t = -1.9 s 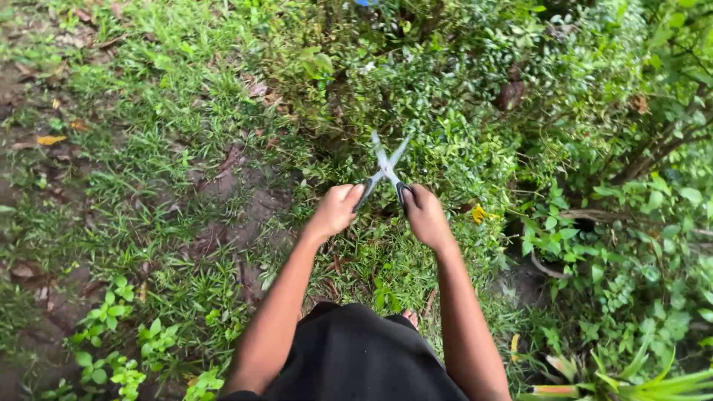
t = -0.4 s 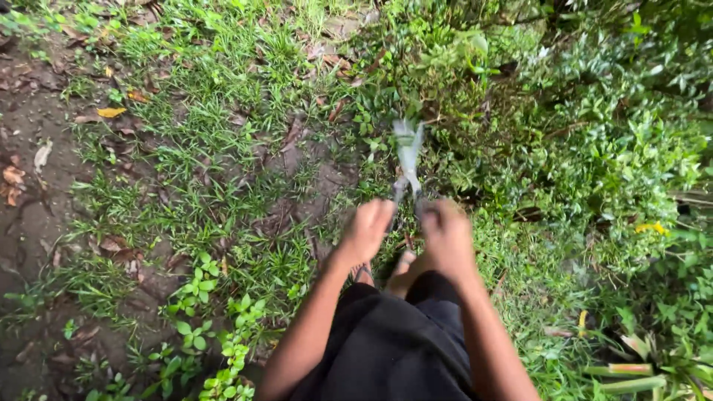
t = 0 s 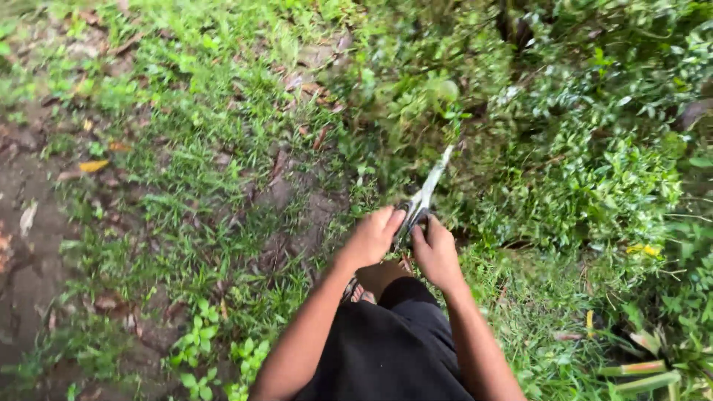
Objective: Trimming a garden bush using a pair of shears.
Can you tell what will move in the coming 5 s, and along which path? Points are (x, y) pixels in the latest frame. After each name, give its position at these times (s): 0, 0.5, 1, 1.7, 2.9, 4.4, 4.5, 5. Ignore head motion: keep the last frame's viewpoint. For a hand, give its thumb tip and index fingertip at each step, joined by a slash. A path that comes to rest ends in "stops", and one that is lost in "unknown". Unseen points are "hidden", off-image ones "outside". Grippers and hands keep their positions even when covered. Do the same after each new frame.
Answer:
black-handled metal shears: (424, 196) (442, 152) (449, 152) (372, 100) (367, 16) (363, 34) (366, 34) (371, 37)
left hand: (400, 211)/(394, 222) (413, 154)/(397, 169) (422, 158)/(413, 174) (333, 101)/(324, 118) (338, 27)/(327, 44) (338, 44)/(328, 55) (343, 48)/(331, 61) (347, 42)/(334, 57)
right hand: (418, 228)/(417, 228) (452, 187)/(451, 196) (433, 187)/(426, 185) (373, 135)/(372, 136) (367, 32)/(373, 40) (349, 50)/(357, 55) (351, 48)/(359, 53) (355, 54)/(364, 61)

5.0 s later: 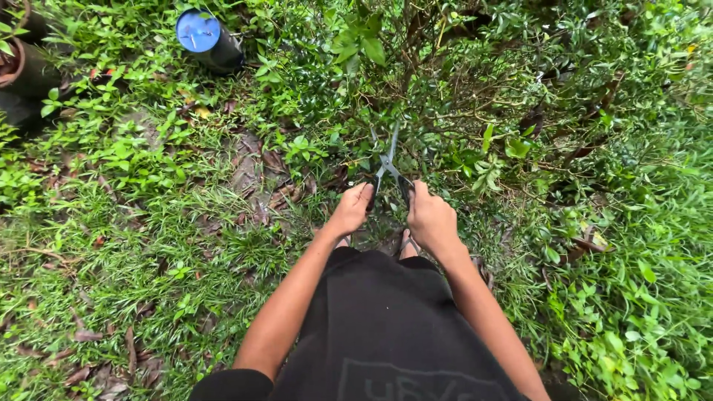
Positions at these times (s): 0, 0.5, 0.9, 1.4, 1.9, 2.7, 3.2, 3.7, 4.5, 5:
black-handled metal shears: (387, 164) (386, 169) (386, 157) (387, 147) (390, 162) (332, 159) (318, 133) (316, 143) (327, 141) (330, 123)
left hand: (371, 186)/(367, 203) (375, 196)/(386, 207) (371, 184)/(373, 200) (370, 173)/(371, 190) (378, 184)/(389, 191) (317, 181)/(321, 197) (317, 153)/(326, 168) (321, 160)/(336, 164) (336, 163)/(341, 171) (353, 155)/(360, 157)
right hand: (411, 195)/(416, 188) (402, 198)/(404, 194) (408, 186)/(410, 184) (408, 178)/(409, 177) (394, 187)/(400, 180) (357, 179)/(366, 178) (336, 144)/(340, 136) (315, 169)/(330, 167) (339, 154)/(348, 147) (341, 128)/(343, 124)

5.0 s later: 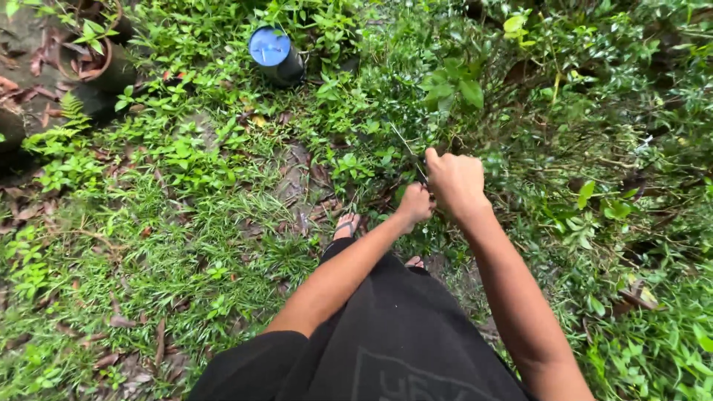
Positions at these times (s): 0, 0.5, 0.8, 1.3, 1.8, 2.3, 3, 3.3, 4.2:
black-handled metal shears: (416, 159) (395, 169) (380, 129) (371, 114) (380, 115) (400, 97) (399, 104) (408, 103) (434, 164)
left hand: (427, 190)/(435, 193) (406, 197)/(412, 208) (370, 156)/(366, 174) (367, 138)/(365, 156) (364, 139)/(363, 160) (375, 109)/(360, 126) (371, 116)/(361, 135) (379, 110)/(364, 124) (405, 179)/(392, 191)
right hand: (435, 168)/(437, 164) (416, 186)/(420, 177) (403, 138)/(415, 139) (375, 128)/(386, 138) (392, 137)/(398, 146) (421, 119)/(426, 130) (414, 130)/(418, 145) (416, 132)/(418, 147) (422, 198)/(424, 198)

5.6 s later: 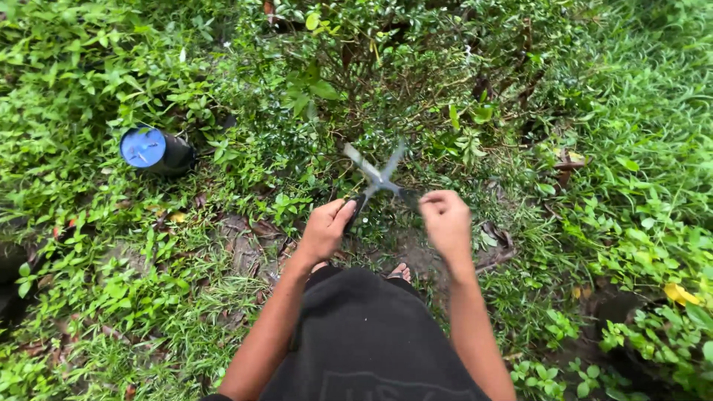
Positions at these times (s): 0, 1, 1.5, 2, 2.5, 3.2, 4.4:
black-handled metal shears: (380, 182) (406, 196) (427, 220) (441, 214) (432, 179) (359, 50) outside
left hand: (352, 206)/(348, 222) (385, 217)/(377, 229) (403, 234)/(392, 244) (414, 232)/(400, 239) (400, 206)/(390, 221) (329, 78)/(320, 104) outside/(320, 15)
right hand: (419, 205)/(419, 200) (403, 226)/(404, 223) (423, 244)/(423, 241) (457, 234)/(459, 232) (446, 216)/(448, 203) (403, 64)/(410, 62) outside

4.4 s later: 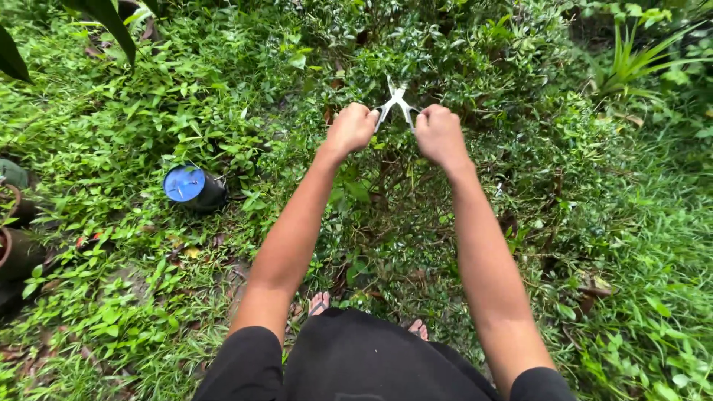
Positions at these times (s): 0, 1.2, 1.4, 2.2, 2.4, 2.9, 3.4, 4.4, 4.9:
black-handled metal shears: (397, 98) (405, 90) (404, 90) (392, 85) (391, 82) (383, 82) (371, 88) (366, 94) (396, 100)
left hand: (377, 112)/(369, 130) (382, 100)/(370, 117) (390, 101)/(383, 119) (371, 98)/(362, 117) (376, 95)/(372, 112) (366, 107)/(364, 124) (357, 105)/(353, 122) (340, 115)/(336, 132) (369, 108)/(366, 127)
right hand: (422, 113)/(422, 116) (427, 107)/(427, 113) (419, 108)/(420, 113) (420, 98)/(424, 104) (415, 96)/(419, 102) (407, 105)/(411, 114) (400, 93)/(411, 95) (405, 103)/(409, 108) (432, 119)/(435, 125)

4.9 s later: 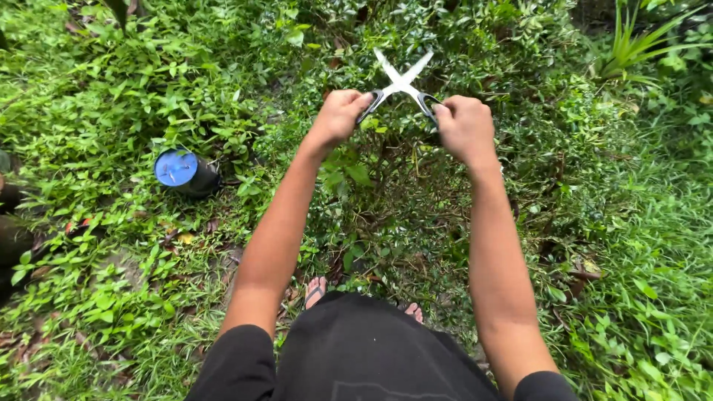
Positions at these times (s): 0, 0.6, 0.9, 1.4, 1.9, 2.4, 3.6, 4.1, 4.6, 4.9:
black-handled metal shears: (401, 85) (411, 38) (413, 34) (416, 32) (357, 85) (321, 97) (319, 97) (332, 92) (328, 89) (329, 87)
left hand: (373, 93)/(370, 113) (385, 56)/(380, 80) (397, 60)/(399, 79) (407, 51)/(408, 69) (337, 112)/(338, 133) (301, 112)/(298, 130) (293, 106)/(285, 126) (323, 106)/(326, 119) (314, 109)/(315, 125) (301, 97)/(294, 114)
right hand: (439, 105)/(441, 111) (446, 51)/(450, 51) (445, 30)/(452, 22) (417, 54)/(430, 57) (394, 100)/(392, 96) (357, 101)/(354, 102) (357, 106)/(361, 109) (348, 105)/(350, 112) (356, 100)/(359, 110) (365, 92)/(368, 99)

